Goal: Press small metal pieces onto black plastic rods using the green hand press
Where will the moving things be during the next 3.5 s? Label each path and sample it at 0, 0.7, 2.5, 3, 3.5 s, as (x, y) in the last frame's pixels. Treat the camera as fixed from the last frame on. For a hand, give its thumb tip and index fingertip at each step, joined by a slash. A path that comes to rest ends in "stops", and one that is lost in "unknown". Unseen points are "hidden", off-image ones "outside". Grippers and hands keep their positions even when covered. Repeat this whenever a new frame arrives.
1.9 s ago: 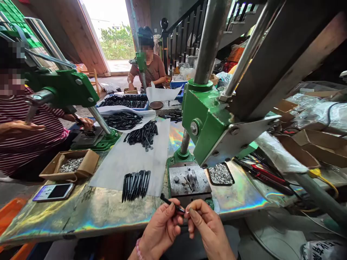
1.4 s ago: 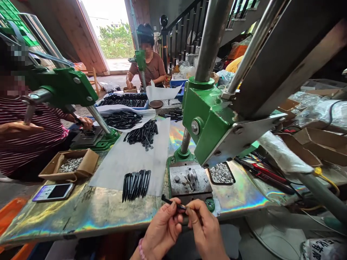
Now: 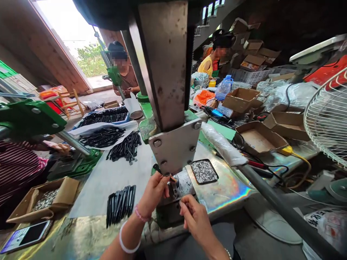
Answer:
black plastic rod: (166, 176) hidden (180, 177) (179, 175) hidden
hand press lever with white wrapping: (255, 179) (255, 179) hidden hidden (250, 167)
left hand: (171, 175)/(173, 179) (176, 176)/(178, 180) (179, 183)/(180, 182) (177, 182)/(179, 183) (171, 174)/(176, 174)

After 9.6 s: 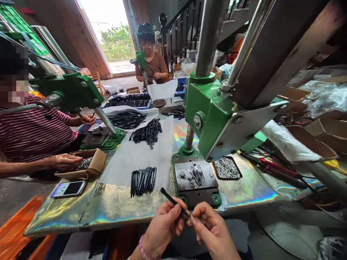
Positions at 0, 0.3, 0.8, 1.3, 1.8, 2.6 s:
black plastic rod: (175, 203) (177, 203) (178, 175) (197, 167) hidden hidden
small metal piece: (190, 214) (192, 215) (192, 185) hidden hidden hidden
left hand: (181, 205)/(185, 208) (183, 204)/(186, 208) (185, 178)/(187, 180) (201, 164)/(200, 170) stops
right hand: (192, 215)/(193, 221) (196, 208)/(194, 210) (202, 189)/(201, 194) (204, 187)/(203, 195) stops

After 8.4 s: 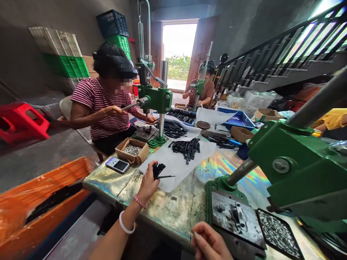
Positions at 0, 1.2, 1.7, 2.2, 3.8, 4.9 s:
bunch of black plastic rods: (158, 170) (167, 189) (165, 197) (93, 220) (100, 239) (104, 243)
left hand: (156, 180)/(157, 162) (162, 195)/(160, 181) (166, 195)/(166, 184) (104, 213)/(103, 212) (106, 238)/(104, 237) (103, 228)/(104, 225)
right hand: (189, 232)/(185, 233) (160, 187)/(167, 176) (156, 199)/(163, 184) (121, 228)/(122, 216) (97, 232)/(99, 228) outside

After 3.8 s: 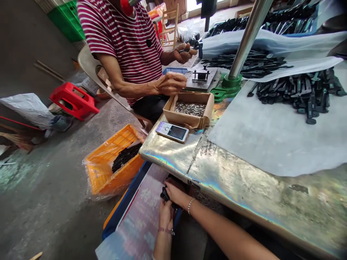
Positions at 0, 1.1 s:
left hand: (174, 198)/(171, 195) (168, 187)/(167, 184)
right hand: (164, 191)/(164, 188) (207, 237)/(207, 244)

